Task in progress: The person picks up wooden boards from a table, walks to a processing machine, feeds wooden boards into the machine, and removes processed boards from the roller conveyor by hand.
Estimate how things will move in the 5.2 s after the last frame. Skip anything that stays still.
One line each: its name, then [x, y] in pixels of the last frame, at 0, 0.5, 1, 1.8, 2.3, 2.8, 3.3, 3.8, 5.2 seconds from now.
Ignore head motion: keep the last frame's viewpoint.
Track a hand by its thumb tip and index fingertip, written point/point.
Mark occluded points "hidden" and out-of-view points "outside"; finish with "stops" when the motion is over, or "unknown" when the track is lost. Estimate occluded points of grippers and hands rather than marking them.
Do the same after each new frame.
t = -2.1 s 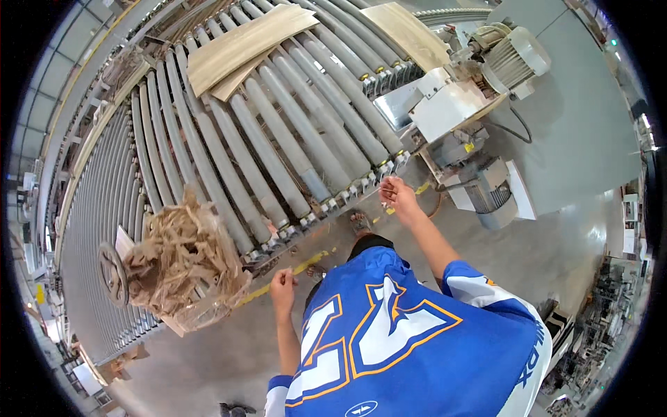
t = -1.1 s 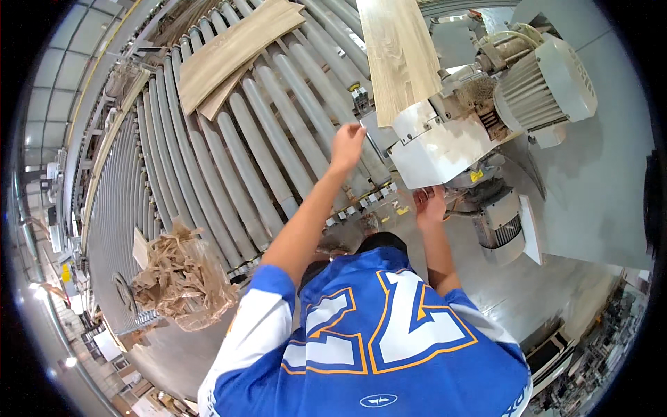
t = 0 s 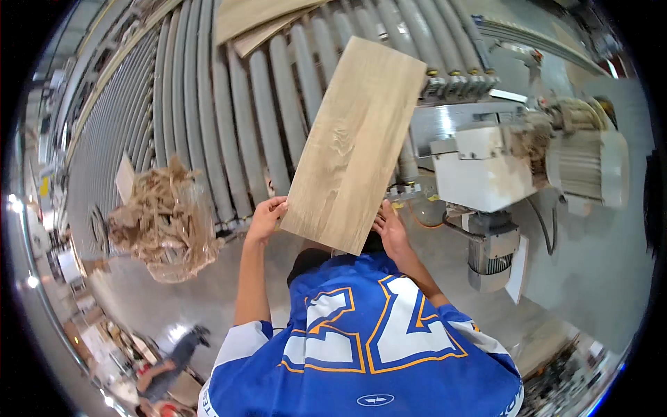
light wood-grain board: [352, 146] [270, 227] [201, 290] [154, 361] [138, 274] [131, 256] [128, 272] [129, 274] [116, 268]
left hand: [287, 199]/[292, 197] [258, 232]/[257, 218] [221, 305]/[220, 292] [205, 317]/[201, 309] [183, 246]/[182, 244] [170, 229]/[170, 227] [166, 247]/[163, 251] [163, 241]/[167, 239] [308, 234]/[303, 221]
right hand: [390, 200]/[377, 201] [356, 217]/[361, 194] [275, 304]/[276, 273] [254, 301]/[254, 289] [403, 281]/[403, 279] [396, 297]/[397, 299] [401, 290]/[401, 293] [414, 287]/[418, 284] [400, 167]/[393, 162]

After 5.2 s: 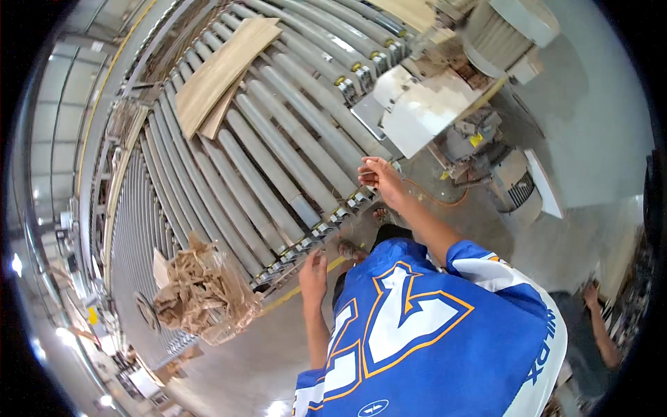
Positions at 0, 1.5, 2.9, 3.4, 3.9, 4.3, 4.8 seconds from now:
light wood-grain board: [406, 10] [363, 34] [147, 327] [169, 345] [189, 311] [186, 301] [185, 301]
left hand: [325, 255]/[317, 247] [358, 75]/[362, 83] [174, 354]/[182, 348] [188, 361]/[192, 354] [203, 330]/[207, 325] [205, 318]/[200, 322] [201, 314]/[198, 320]
right hand: [370, 158]/[365, 158] [485, 250]/[481, 244] [259, 224]/[266, 221] [328, 265]/[333, 265] [316, 293]/[322, 288] [324, 306]/[328, 301] [310, 305]/[313, 300]

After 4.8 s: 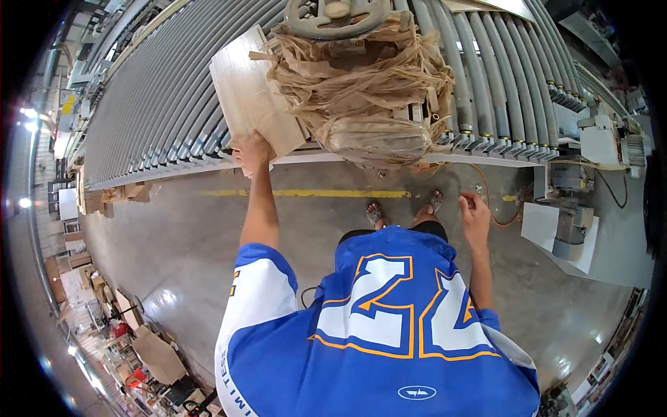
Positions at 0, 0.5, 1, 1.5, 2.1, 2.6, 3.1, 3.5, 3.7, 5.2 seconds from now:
light wood-grain board: [251, 96] [262, 101] [281, 31] stops
left hand: [254, 127]/[236, 134] [258, 135]/[251, 134] [418, 132]/[418, 126] [513, 134]/[507, 131] [505, 131]/[500, 129] [528, 121]/[522, 119] [522, 121]/[516, 118] [528, 119]/[523, 115] [529, 115]/[522, 111] [526, 94]/[521, 95]
right hand: [463, 195]/[464, 193] [474, 225]/[477, 222] [482, 199]/[483, 194] [521, 166]/[519, 163] [530, 137]/[525, 132] [545, 149]/[541, 146] [551, 161]/[547, 159] [549, 179]/[547, 176] [547, 181]/[545, 179] [551, 165]/[549, 163]

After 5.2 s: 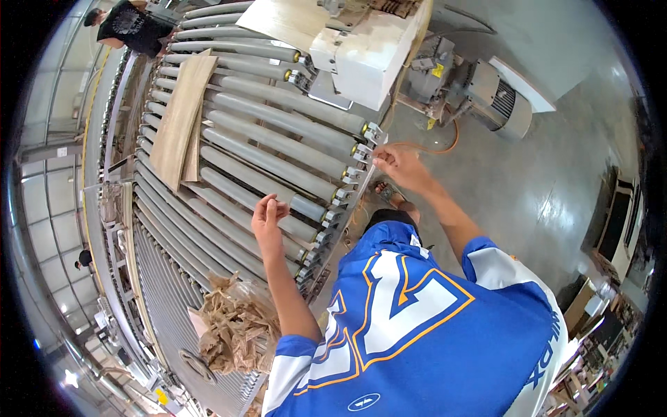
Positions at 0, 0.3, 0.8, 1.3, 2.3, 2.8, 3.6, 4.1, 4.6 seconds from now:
light wood-grain board: [287, 19] [287, 19] [287, 19] [274, 40] [191, 304] [229, 398] [261, 408] [238, 367] [233, 350]
left hand: [271, 197]/[275, 192] [280, 178]/[286, 176] [299, 85]/[302, 88] [293, 75]/[295, 84] [261, 321]/[249, 308] [285, 397]/[265, 385] [302, 367]/[299, 363] [275, 343]/[275, 336] [280, 333]/[282, 323]
right hand: [377, 159]/[377, 152] [363, 172]/[362, 166] [373, 169]/[371, 162] [425, 163]/[424, 156] [231, 205]/[232, 184] [205, 382]/[196, 361] [316, 328]/[319, 321] [346, 300]/[350, 291] [356, 286]/[359, 279]

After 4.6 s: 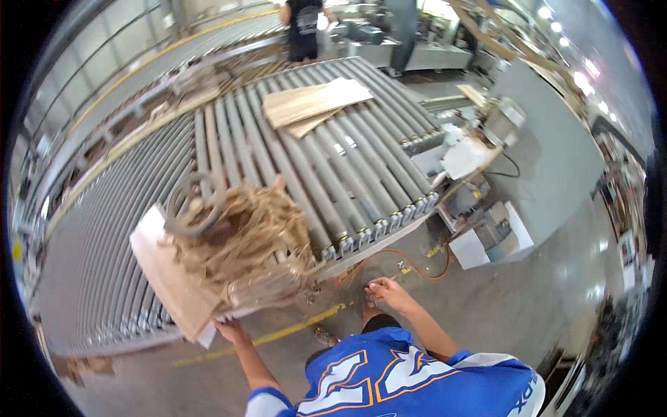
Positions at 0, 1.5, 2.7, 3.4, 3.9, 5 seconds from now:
light wood-grain board: [172, 276] [164, 221] stops
light wood-grain board: [472, 96] [472, 96] [472, 96] [430, 113] [419, 115] [235, 228]
left hand: [212, 317]/[217, 312] [360, 245]/[353, 240] [393, 181]/[392, 185] [409, 150]/[407, 153] [349, 182]/[348, 190] [303, 304]/[274, 284]
right hand: [373, 281]/[371, 283] [376, 207]/[371, 213] [407, 205]/[402, 212] [450, 228]/[442, 231] [426, 206]/[416, 212] [294, 205]/[286, 205]

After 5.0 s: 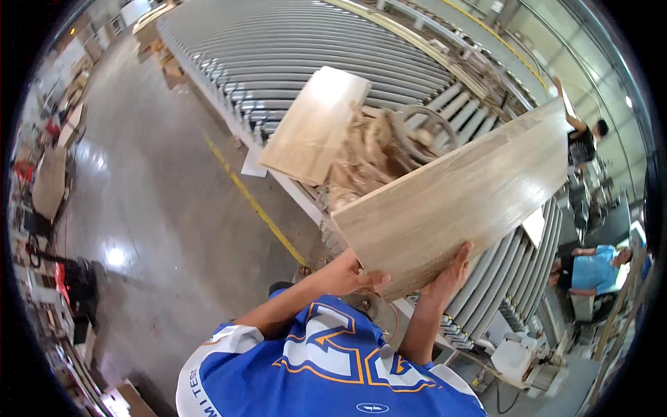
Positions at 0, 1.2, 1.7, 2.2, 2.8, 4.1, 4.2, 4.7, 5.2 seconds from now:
light wood-grain board: [459, 203] [310, 130] [328, 123] [327, 122] [400, 117] stops
left hand: [386, 281]/[391, 245] [300, 192]/[300, 189] [289, 180]/[295, 179] [295, 169]/[306, 173] [310, 234]/[311, 240] [429, 295]/[426, 286] [444, 300]/[441, 293] [490, 309]/[484, 308] [494, 307]/[488, 303]
right hand: [470, 242]/[460, 232] [378, 282]/[382, 280] [374, 301]/[379, 298] [374, 291]/[378, 287] [399, 301]/[403, 296] [456, 317]/[455, 314] [460, 319]/[457, 317] [459, 350]/[454, 348] [429, 385]/[426, 382]

